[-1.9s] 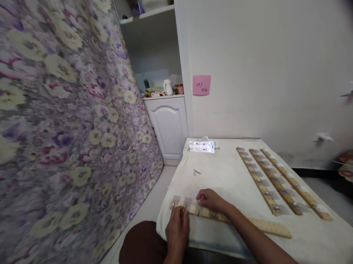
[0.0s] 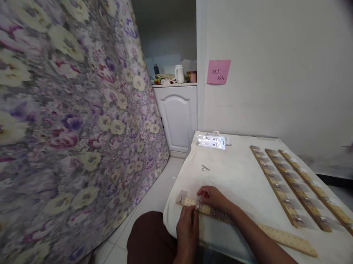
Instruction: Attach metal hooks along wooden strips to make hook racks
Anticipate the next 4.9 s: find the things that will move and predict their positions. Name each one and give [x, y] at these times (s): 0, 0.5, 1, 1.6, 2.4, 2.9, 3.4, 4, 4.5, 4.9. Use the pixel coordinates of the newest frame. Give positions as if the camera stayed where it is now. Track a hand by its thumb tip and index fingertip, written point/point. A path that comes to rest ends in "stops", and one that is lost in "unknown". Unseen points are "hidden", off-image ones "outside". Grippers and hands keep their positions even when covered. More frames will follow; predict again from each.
wooden strip with hook pads: [225, 218] [225, 218] [225, 218] [225, 218] [225, 218] [227, 216] [232, 217] [239, 219] stops
left hand: [196, 212]/[198, 209] [196, 211]/[199, 210] [195, 221]/[199, 208] [193, 222]/[199, 207] [209, 226]/[212, 219] [216, 216]/[218, 220] [224, 220]/[226, 227] [221, 219]/[224, 226] [219, 220]/[222, 220] [220, 220]/[222, 219]
right hand: [203, 202]/[198, 197] [203, 202]/[198, 196] [204, 202]/[198, 196] [204, 202]/[198, 196] [229, 214]/[222, 209] [228, 217]/[224, 219] [250, 218]/[246, 223] [227, 210]/[222, 203] [222, 208]/[217, 202] [223, 209]/[218, 203]

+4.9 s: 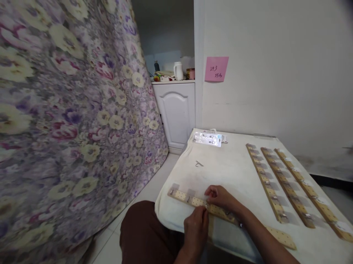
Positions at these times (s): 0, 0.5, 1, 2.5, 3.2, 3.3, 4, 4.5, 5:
left hand: [205, 212]/[208, 211] [205, 212]/[208, 212] [205, 213]/[208, 212] [207, 210]/[206, 205] [207, 222]/[208, 216] [208, 225]/[210, 220] [216, 232]/[221, 217] [217, 234]/[225, 218] [217, 234]/[225, 217]
right hand: [210, 202]/[206, 197] [210, 203]/[206, 197] [210, 203]/[206, 197] [214, 192]/[211, 186] [232, 209]/[229, 201] [231, 210]/[229, 202] [225, 204]/[219, 200] stops

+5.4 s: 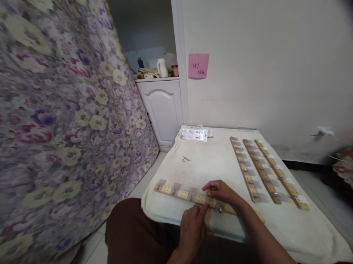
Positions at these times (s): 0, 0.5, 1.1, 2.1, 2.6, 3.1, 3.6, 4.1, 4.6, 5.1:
left hand: [199, 223]/[207, 206] [199, 223]/[207, 206] [199, 222]/[207, 205] [199, 221]/[207, 205] [209, 228]/[217, 215] [215, 229]/[225, 214] [219, 228]/[228, 213] [219, 226]/[229, 210] stops
right hand: [208, 195]/[204, 191] [208, 195]/[204, 192] [209, 198]/[204, 192] [222, 189]/[219, 186] [223, 199]/[223, 198] [227, 196]/[227, 198] [231, 195]/[231, 197] stops

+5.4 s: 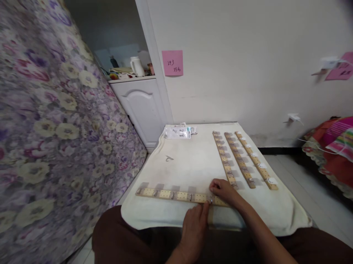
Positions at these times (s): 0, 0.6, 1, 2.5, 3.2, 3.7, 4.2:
small metal hook: [169, 158] [169, 158] [169, 158] [168, 157] [209, 186] hidden hidden
left hand: [200, 221]/[208, 203] [200, 220]/[208, 204] [200, 219]/[208, 202] [166, 157]/[168, 159] [212, 180]/[208, 182] [228, 208]/[227, 207] [229, 227]/[231, 213]
right hand: [213, 189]/[212, 191] [211, 195]/[212, 192] [211, 196]/[208, 189] [232, 169]/[231, 171] [219, 175]/[216, 176] [230, 189]/[229, 190] [232, 187]/[230, 190]

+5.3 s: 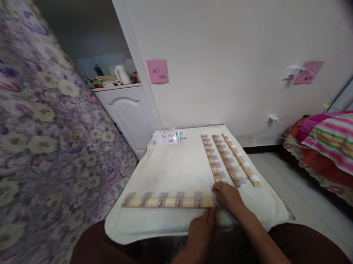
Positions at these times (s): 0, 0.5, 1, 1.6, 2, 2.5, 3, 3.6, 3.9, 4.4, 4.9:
left hand: [209, 228]/[215, 208] [210, 228]/[216, 208] [210, 228]/[215, 208] [210, 227]/[216, 208] [210, 228]/[216, 208] [209, 226]/[216, 207] [209, 226]/[216, 207] [209, 226]/[216, 207] [209, 225]/[216, 207] [208, 226]/[215, 207] [203, 238]/[208, 225]
right hand: [217, 190]/[216, 193] [217, 190]/[216, 193] [218, 191]/[216, 194] [224, 185]/[219, 184] [227, 200]/[219, 198] [226, 205]/[217, 201] [222, 201]/[217, 201] [221, 200]/[219, 203] [221, 199]/[220, 204] [229, 205]/[226, 198] [226, 210]/[223, 203]

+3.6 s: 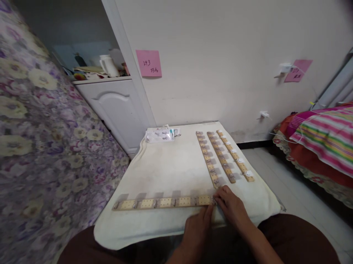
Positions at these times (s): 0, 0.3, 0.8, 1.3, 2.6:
wooden strip with hook pads: [170, 202] [170, 202] [171, 203] [172, 204] [173, 213]
left hand: [205, 224]/[212, 204] [205, 223]/[212, 204] [205, 224]/[212, 205] [200, 237]/[205, 224] [160, 224]/[162, 217]
right hand: [218, 197]/[216, 201] [217, 196]/[217, 201] [225, 202]/[222, 195] [223, 207]/[220, 200] [226, 241]/[223, 237]

